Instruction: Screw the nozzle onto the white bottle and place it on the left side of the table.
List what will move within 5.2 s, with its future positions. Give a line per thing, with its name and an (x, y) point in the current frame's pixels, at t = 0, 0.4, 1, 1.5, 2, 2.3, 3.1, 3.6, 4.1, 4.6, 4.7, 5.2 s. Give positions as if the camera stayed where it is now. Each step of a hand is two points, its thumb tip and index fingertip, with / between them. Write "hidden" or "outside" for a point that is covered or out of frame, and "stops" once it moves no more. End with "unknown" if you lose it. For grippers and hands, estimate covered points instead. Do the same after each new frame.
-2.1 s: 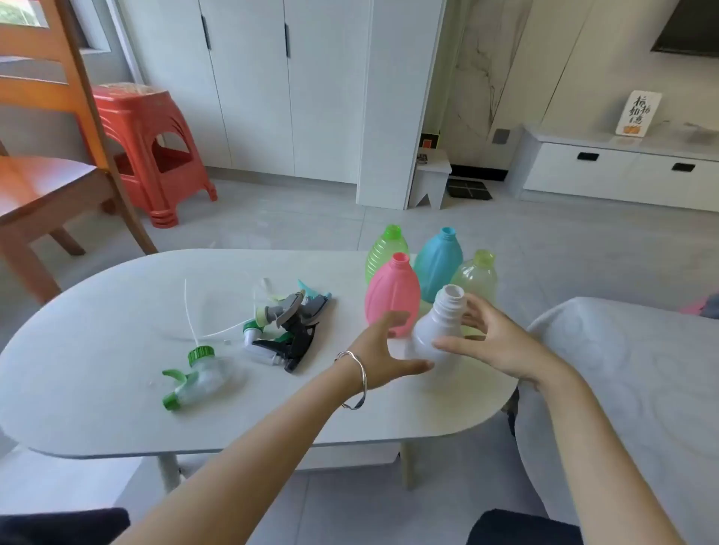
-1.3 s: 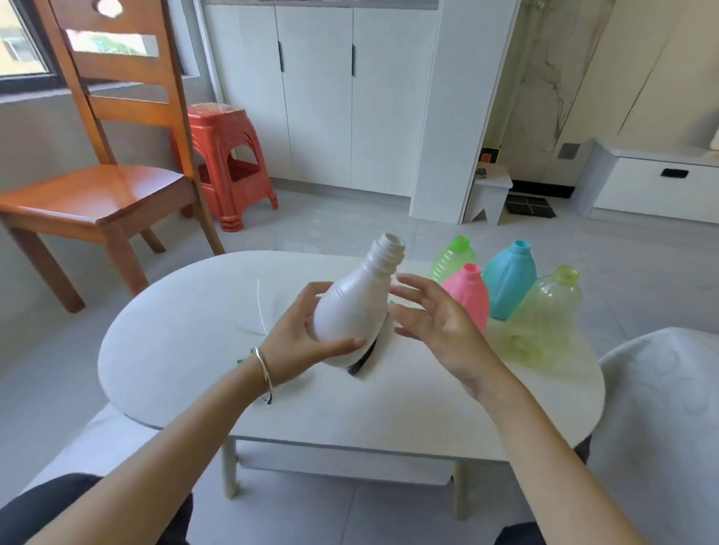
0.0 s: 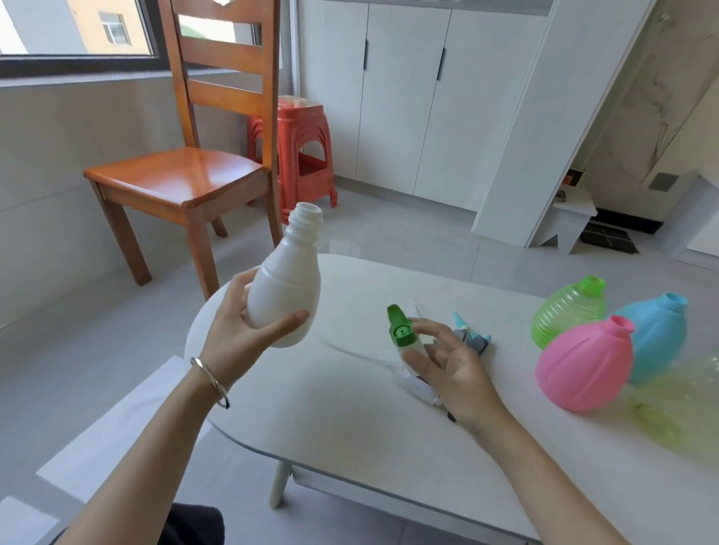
white plastic bottle: (286, 281) (330, 304) (328, 309) (386, 342) (376, 348) (381, 333) (379, 336) (389, 321) (381, 325) (371, 333) (369, 331) (340, 316)
clear spray nozzle with green tip: (409, 342) (534, 332) (543, 319) (512, 314) (500, 332) (514, 314) (505, 315) (515, 312) (502, 314) (493, 315) (493, 313) (469, 292)
left hand: (304, 318)/(277, 268) (349, 342)/(316, 287) (341, 350)/(309, 293) (383, 378)/(371, 315) (347, 300)/(358, 322) (362, 330)/(364, 301) (346, 313)/(353, 306) (360, 326)/(354, 279) (356, 324)/(365, 307) (361, 323)/(352, 299) (356, 325)/(348, 295) (322, 322)/(318, 280)
right hand: (399, 358)/(398, 333) (515, 334)/(495, 313) (527, 330)/(509, 306) (486, 338)/(474, 316) (464, 361)/(460, 323) (483, 335)/(466, 321) (477, 334)/(460, 325) (487, 323)/(469, 320) (468, 325)/(460, 324) (456, 327)/(450, 328) (459, 325)/(451, 324) (434, 305)/(428, 307)

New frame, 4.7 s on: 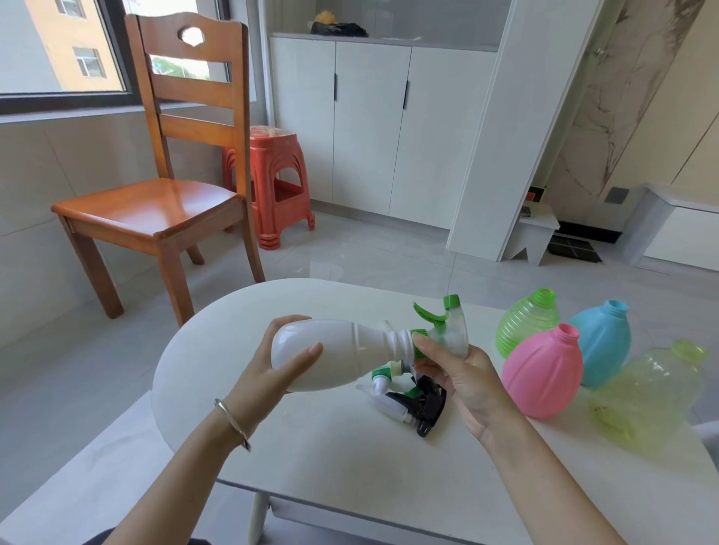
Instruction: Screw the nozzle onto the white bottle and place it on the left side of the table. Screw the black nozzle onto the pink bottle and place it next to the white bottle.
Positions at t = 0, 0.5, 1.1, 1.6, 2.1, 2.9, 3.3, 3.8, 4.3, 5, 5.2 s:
white plastic bottle: (333, 353) (302, 340) (268, 294) (240, 282) stops
clear spray nozzle with green tip: (445, 329) (420, 311) (323, 224) (254, 214) (232, 217) (225, 215) stops
pink plastic bottle: (543, 372) (543, 372) (543, 372) (543, 372) (543, 372) (543, 372) (543, 372) (530, 371) (469, 349) (347, 320) (340, 324)
left hand: (318, 348)/(313, 319) (283, 347)/(281, 307) (209, 284)/(252, 295) (171, 314)/(163, 304) (191, 317)/(179, 302) (280, 320)/(272, 301) (401, 342)/(392, 314) (435, 356)/(423, 324) (478, 401)/(451, 325) (362, 349)/(338, 295) (354, 353)/(330, 297)
right hand: (417, 342)/(412, 342) (391, 325)/(388, 327) (243, 312)/(272, 271) (224, 297)/(248, 261) (218, 302)/(242, 266) (321, 305)/(337, 264) (499, 336)/(525, 286) (521, 373)/(555, 328) (489, 344)/(512, 308) (428, 400)/(439, 380) (417, 415)/(432, 381)

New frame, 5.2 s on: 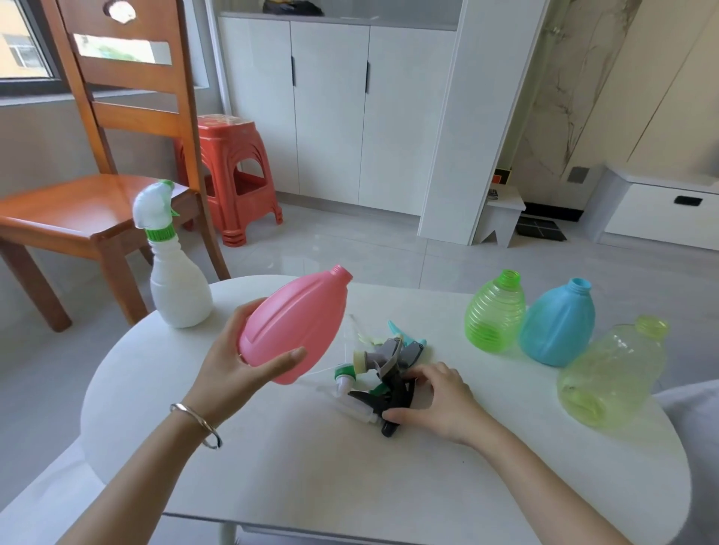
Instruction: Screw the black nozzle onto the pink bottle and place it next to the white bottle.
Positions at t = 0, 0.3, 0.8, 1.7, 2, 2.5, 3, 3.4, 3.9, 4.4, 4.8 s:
pink plastic bottle: (295, 324) (293, 323) (295, 321) (290, 325) (306, 334) (295, 324) (336, 343) (340, 352) (344, 333) (340, 346) (346, 337)
black spray nozzle: (389, 401) (388, 402) (429, 359) (497, 304) (481, 307) (487, 296) (435, 313) (431, 305) stops
left hand: (300, 358)/(277, 296) (299, 357)/(276, 295) (302, 357)/(273, 294) (256, 307)/(270, 301) (277, 317)/(286, 305) (260, 302)/(275, 303) (306, 316)/(316, 317) (303, 317)/(334, 341) (334, 345)/(326, 310) (303, 315)/(336, 331) (310, 319)/(322, 306)
right hand: (383, 414)/(399, 375) (375, 411)/(401, 387) (421, 350)/(431, 353) (503, 291)/(498, 283) (485, 296)/(478, 286) (492, 283)/(490, 275) (426, 306)/(420, 294) (418, 314)/(411, 306) (410, 308)/(407, 300) (401, 312)/(397, 302) (412, 310)/(404, 299)

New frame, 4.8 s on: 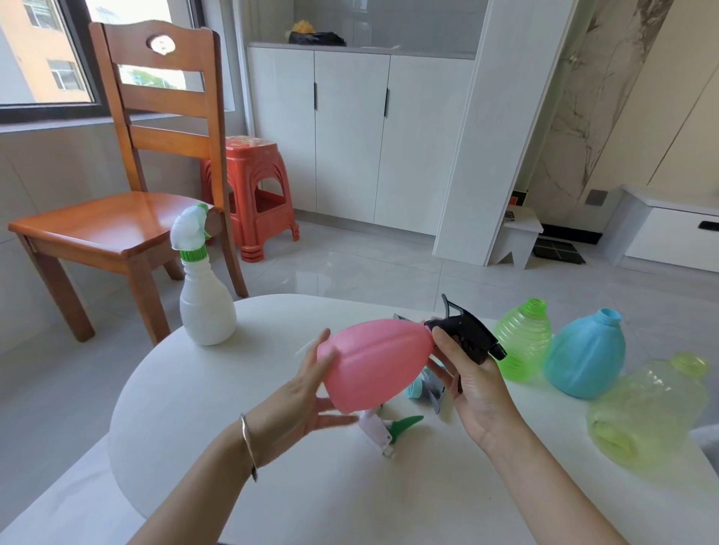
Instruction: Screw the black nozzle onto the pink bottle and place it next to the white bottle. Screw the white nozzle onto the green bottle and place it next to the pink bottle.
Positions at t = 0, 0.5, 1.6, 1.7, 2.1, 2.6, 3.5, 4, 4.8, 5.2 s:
pink plastic bottle: (373, 363) (364, 366) (160, 315) (172, 318) (223, 312) (255, 325) (258, 316) stops
black spray nozzle: (466, 333) (456, 330) (232, 254) (237, 260) (267, 240) (264, 259) (255, 252) stops
green ribbed bottle: (522, 339) (522, 339) (522, 339) (522, 339) (522, 339) (522, 339) (522, 339) (522, 339) (510, 346) (486, 330)
left hand: (340, 345)/(348, 330) (336, 345)/(360, 348) (162, 337)/(135, 288) (181, 344)/(135, 292) (120, 316)/(100, 285) (142, 342)/(92, 318) (213, 325)/(212, 316) (379, 360)/(373, 340) (407, 355)/(401, 338) (429, 378)/(407, 335)
right hand: (443, 340)/(432, 326) (433, 341)/(420, 323) (235, 289)/(261, 314) (203, 290)/(216, 322) (197, 310)/(240, 289) (240, 337)/(262, 292) (275, 328)/(291, 276) (478, 344)/(507, 296) (499, 333)/(530, 304) (469, 327)/(505, 293)

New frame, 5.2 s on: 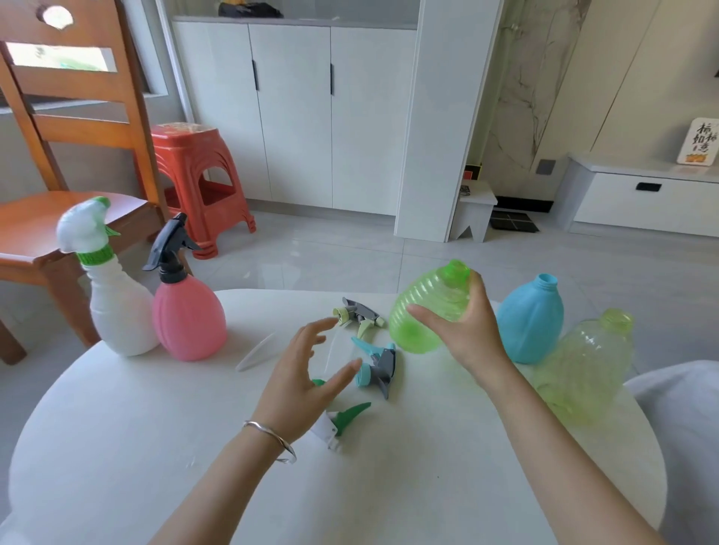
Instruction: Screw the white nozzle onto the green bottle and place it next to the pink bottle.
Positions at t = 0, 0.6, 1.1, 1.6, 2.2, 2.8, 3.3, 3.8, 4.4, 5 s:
green ribbed bottle: (429, 308) (258, 350) (208, 356) (231, 346) (250, 360) (289, 376) (298, 373) (300, 362) (302, 361) (308, 351)
white spray nozzle with green trigger: (330, 423) (330, 423) (322, 400) (411, 334) (444, 312) (389, 342) (392, 335) (391, 326) (400, 320) (405, 320)
left hand: (364, 365)/(343, 322) (280, 395)/(249, 330) (228, 394)/(203, 330) (249, 382)/(220, 330) (260, 389)/(235, 337) (275, 385)/(280, 351) (268, 343)/(293, 357) (260, 341)/(296, 356) (282, 354)/(295, 344) (294, 384)/(295, 339)
right hand: (407, 307)/(443, 268) (333, 418)/(330, 368) (315, 422)/(287, 394) (421, 311)/(403, 311) (456, 297)/(444, 287) (388, 321)/(373, 314) (365, 343)/(365, 324) (368, 335)/(364, 326) (375, 319)/(373, 315) (367, 329)/(367, 312)

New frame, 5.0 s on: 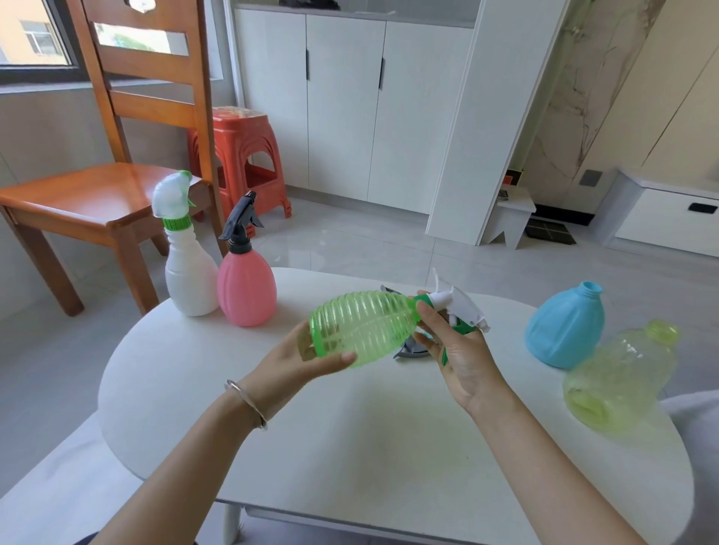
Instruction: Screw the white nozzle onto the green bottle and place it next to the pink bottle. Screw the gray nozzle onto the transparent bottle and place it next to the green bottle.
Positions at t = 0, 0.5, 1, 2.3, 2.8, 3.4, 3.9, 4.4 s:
green ribbed bottle: (363, 326) (360, 344) (367, 330) (237, 346) (76, 303) (102, 329) (107, 328) (93, 328)
white spray nozzle with green trigger: (452, 309) (447, 313) (453, 311) (316, 246) (74, 205) (98, 257) (104, 254) (81, 255)
left hand: (354, 351)/(347, 315) (335, 316)/(350, 322) (368, 359)/(342, 310) (231, 340)/(283, 331) (134, 332)/(102, 282) (149, 350)/(120, 306) (148, 349)/(120, 303) (183, 349)/(142, 304)
right hand: (423, 310)/(417, 297) (412, 312)/(411, 305) (418, 307)/(423, 306) (304, 273)/(304, 258) (108, 298)/(137, 264) (127, 329)/(143, 297) (137, 321)/(167, 289) (273, 320)/(283, 293)

